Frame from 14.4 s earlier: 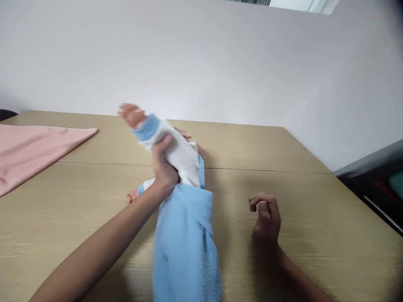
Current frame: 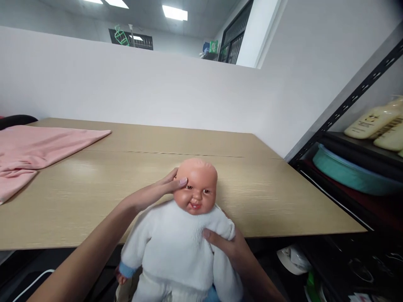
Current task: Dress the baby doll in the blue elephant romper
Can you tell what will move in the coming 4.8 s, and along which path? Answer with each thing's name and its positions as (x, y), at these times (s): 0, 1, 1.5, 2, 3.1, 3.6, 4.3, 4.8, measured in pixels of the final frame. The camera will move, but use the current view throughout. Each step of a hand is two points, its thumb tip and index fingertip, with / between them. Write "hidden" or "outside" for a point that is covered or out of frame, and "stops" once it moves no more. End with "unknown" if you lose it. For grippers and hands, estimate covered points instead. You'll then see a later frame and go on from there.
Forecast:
baby doll in white top: (179, 256) (187, 188) (188, 172) (186, 155) stops

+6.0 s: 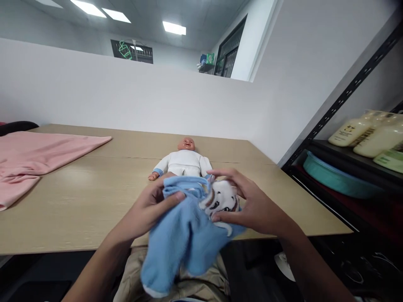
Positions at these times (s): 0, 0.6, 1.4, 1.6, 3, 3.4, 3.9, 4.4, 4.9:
blue elephant romper: (192, 222) (206, 205) (191, 199) (189, 204) (191, 217) (185, 219) (182, 211) (185, 197) (183, 193)
left hand: (188, 192)/(191, 186) (197, 192)/(199, 176) (183, 188)/(186, 188) unknown
right hand: (209, 222)/(205, 176) (200, 169)/(200, 164) (198, 206)/(190, 189) (194, 189)/(183, 186) unknown

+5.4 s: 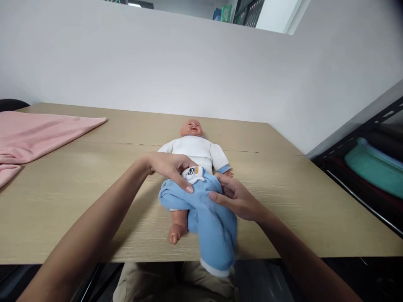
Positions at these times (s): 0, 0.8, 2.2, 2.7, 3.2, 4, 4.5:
blue elephant romper: (201, 206) (200, 209) (207, 215) (210, 222) (211, 225) (210, 219) (211, 224)
left hand: (193, 194)/(193, 187) (200, 199)/(203, 196) (210, 204)/(208, 200) (207, 212)/(212, 199) (211, 218)/(213, 197) (213, 210)/(215, 193) (206, 225)/(221, 196)
right hand: (209, 195)/(201, 185) (222, 221)/(217, 217) (222, 200)/(217, 195) (217, 227)/(216, 228) (227, 232)/(224, 221) (222, 222)/(222, 207) (221, 231)/(225, 211)

